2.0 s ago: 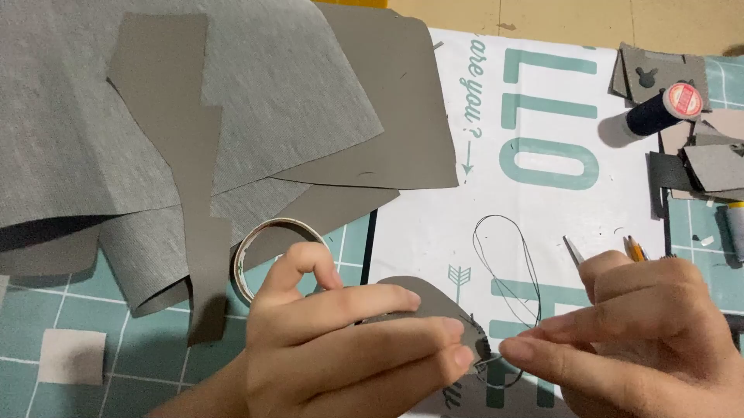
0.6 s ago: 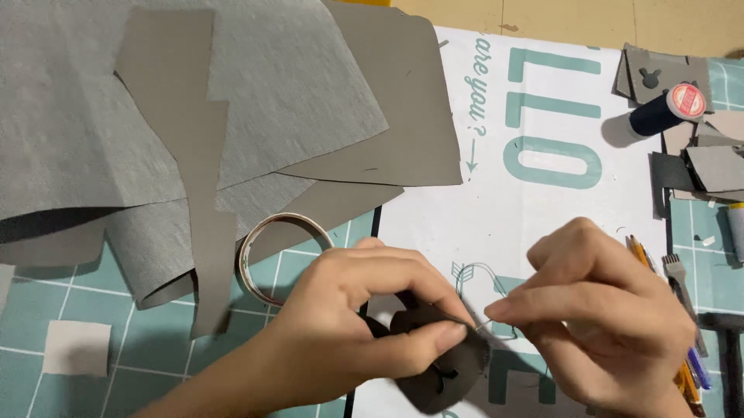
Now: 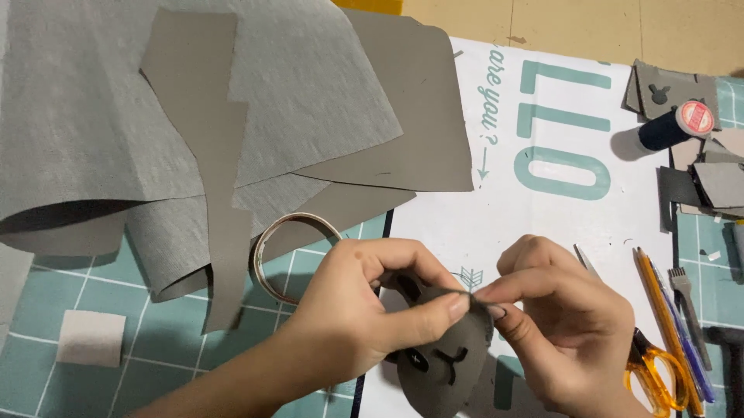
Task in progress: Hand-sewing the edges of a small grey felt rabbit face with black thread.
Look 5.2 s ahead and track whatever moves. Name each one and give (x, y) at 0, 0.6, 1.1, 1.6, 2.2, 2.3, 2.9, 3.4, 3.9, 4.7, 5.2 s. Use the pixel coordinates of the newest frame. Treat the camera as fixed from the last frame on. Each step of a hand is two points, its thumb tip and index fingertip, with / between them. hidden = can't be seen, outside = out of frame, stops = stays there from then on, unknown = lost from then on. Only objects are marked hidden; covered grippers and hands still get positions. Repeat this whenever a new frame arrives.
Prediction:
grey felt rabbit face: (441, 352) (435, 345) (434, 329) (415, 363) (427, 410) (437, 365) (444, 349) (437, 349) (431, 360) (430, 342) (423, 341)
sewing needle with black thread: (472, 295) (472, 284) (464, 265) (506, 279) (443, 269) (455, 249) (470, 285) (459, 290) (469, 306) (463, 287) (452, 300)
left hand: (463, 305)/(458, 306) (463, 289)/(458, 291) (460, 274)/(449, 279) (426, 299)/(416, 308) (418, 344)/(399, 349) (445, 294)/(415, 303) (466, 300)/(448, 304) (450, 293)/(444, 301) (449, 303)/(422, 310) (447, 285)/(432, 296) (432, 279)/(427, 291)
right hand: (493, 302)/(483, 297) (485, 289)/(478, 288) (489, 276)/(469, 267) (543, 250)/(529, 292) (460, 285)/(451, 296) (465, 274)/(447, 274) (491, 283)/(483, 297) (466, 290)/(465, 298) (490, 289)/(487, 320) (480, 278)/(478, 289) (486, 313)/(469, 332)

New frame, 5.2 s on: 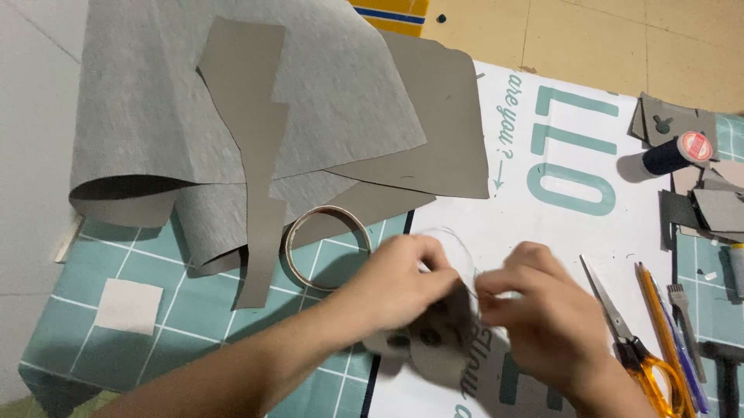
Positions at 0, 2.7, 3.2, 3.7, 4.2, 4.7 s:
grey felt rabbit face: (438, 333) (459, 368) (434, 386) (441, 378) (447, 378) (451, 375)
sewing needle with black thread: (473, 290) hidden hidden (504, 320) (499, 329) (493, 323)
left hand: (451, 276)/(445, 287) (485, 329)/(474, 330) (473, 368)/(473, 366) (478, 345)/(472, 338) (485, 349)/(478, 341) (490, 341)/(491, 337)

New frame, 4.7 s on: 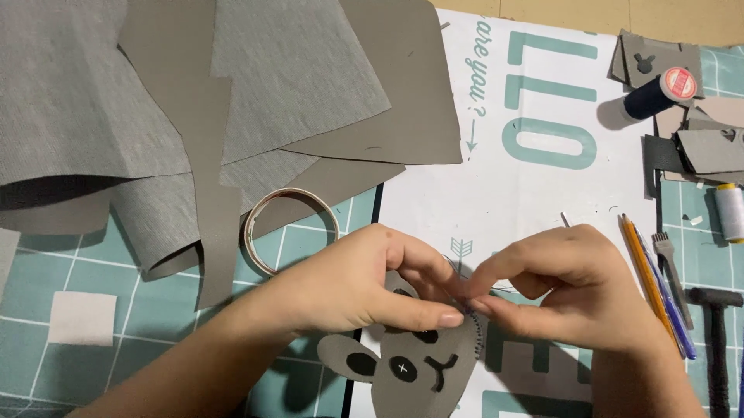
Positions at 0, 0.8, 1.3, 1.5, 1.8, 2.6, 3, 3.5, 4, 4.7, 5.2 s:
grey felt rabbit face: (421, 360) (431, 356) (438, 360) (443, 360) (445, 359) (427, 293) (422, 291) (420, 295) (420, 287) (419, 302) (418, 304)
sewing needle with black thread: (465, 297) (466, 271) (475, 260) (484, 258) (482, 252) (461, 248) (453, 249) (449, 253) (450, 247) (457, 232) (458, 250)
left hand: (459, 321)/(463, 314) (464, 314)/(471, 308) (467, 314)/(472, 303) (470, 317)/(476, 306) (468, 313)/(473, 302) (456, 248)/(447, 248) (440, 217)/(440, 237) (451, 245)/(439, 243) (435, 211)/(440, 241) (450, 263)/(450, 260) (446, 262)/(453, 263)
right hand: (473, 304)/(474, 298) (473, 271)/(478, 275) (481, 250)/(480, 250) (489, 235)/(492, 241) (488, 227)/(493, 233) (470, 232)/(461, 243) (453, 262)/(458, 270) (451, 264)/(457, 274) (455, 256)/(456, 270) (462, 232)/(461, 235) (484, 255)/(467, 211)

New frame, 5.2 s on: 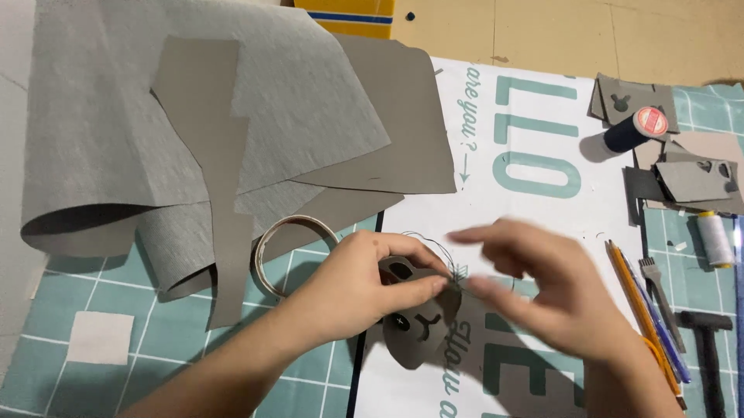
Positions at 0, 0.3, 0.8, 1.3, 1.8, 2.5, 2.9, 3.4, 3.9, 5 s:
grey felt rabbit face: (416, 319) (413, 317) (467, 291) (471, 294) (475, 296) (453, 285) (454, 282) (477, 319) (427, 338) (413, 317)
sewing needle with black thread: (451, 269) (464, 277) (525, 268) (510, 373) (498, 301) (486, 334) (485, 337) (483, 323) (464, 298) (446, 262)
left hand: (441, 280)/(448, 281) (443, 278)/(446, 283) (437, 274)/(453, 283) (458, 296)/(449, 302) (448, 296)/(467, 293) (463, 307)/(460, 312) (464, 304)/(461, 311) (458, 302)/(462, 304) (449, 301)/(443, 298) (439, 270)/(430, 273)
right hand: (475, 274)/(459, 235) (475, 283)/(481, 292) (587, 251)/(589, 213) (527, 325)/(519, 370) (519, 289)/(513, 288) (526, 313)/(502, 314) (531, 322)/(505, 315) (524, 288)/(499, 305) (482, 289)/(476, 293) (454, 269)/(453, 275)

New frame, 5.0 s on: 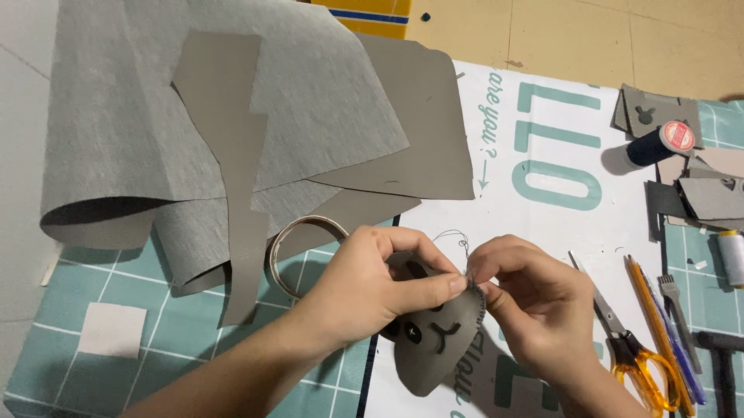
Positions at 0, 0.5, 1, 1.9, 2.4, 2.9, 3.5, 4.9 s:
grey felt rabbit face: (434, 329) (434, 307) (439, 313) (433, 295) (432, 294) (429, 284) (430, 299) (433, 322)
sewing needle with black thread: (468, 274) (461, 246) (467, 251) (454, 241) (451, 243) (450, 231) (447, 231) (460, 272)
left hand: (463, 282)/(453, 285) (452, 252)/(445, 261) (457, 258)/(448, 264) (447, 252)/(440, 250) (445, 258)/(435, 258) (443, 242)/(439, 242) (447, 241)/(442, 251) (441, 275)/(424, 285)
right hand: (478, 282)/(476, 288) (468, 272)/(460, 255) (485, 270)/(469, 265) (459, 268)/(448, 249) (457, 266)/(443, 250) (459, 257)/(451, 244) (482, 269)/(478, 270) (474, 280)/(471, 282)

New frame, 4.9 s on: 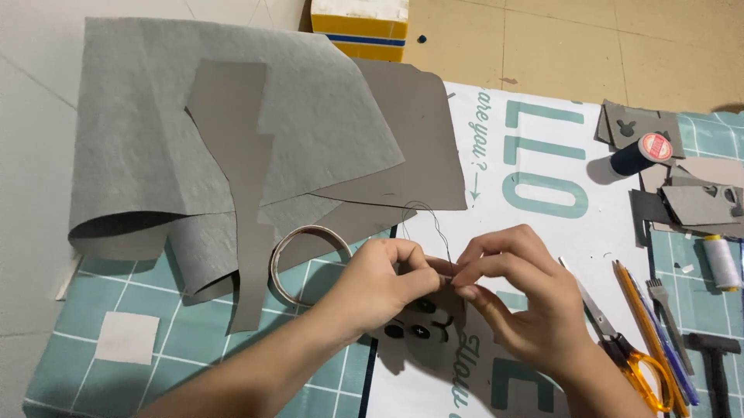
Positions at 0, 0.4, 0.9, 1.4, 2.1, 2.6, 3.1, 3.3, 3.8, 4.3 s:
grey felt rabbit face: (425, 322) (433, 328) (431, 315) (423, 321) (442, 363) (440, 385) (431, 366) (435, 357) (432, 355) (427, 365)
sewing needle with black thread: (449, 274) (450, 273) (451, 260) (451, 273) (510, 273) (580, 266) (530, 309) (549, 276) (466, 321) (470, 309)
left hand: (434, 279)/(418, 288) (437, 284)/(421, 295) (440, 272)/(436, 278) (436, 275)/(431, 282) (454, 329)/(435, 334) (450, 352)/(426, 348) (444, 336)/(426, 335) (444, 326)/(429, 331) (449, 329)/(436, 325) (449, 333)/(441, 332)
right hand: (461, 281)/(459, 283) (479, 276)/(466, 303) (468, 267)/(468, 260) (473, 300)/(462, 314) (573, 217)/(573, 223) (663, 203)/(702, 200) outside (619, 222)/(620, 208) (481, 321)/(472, 318) (484, 305)/(480, 305)

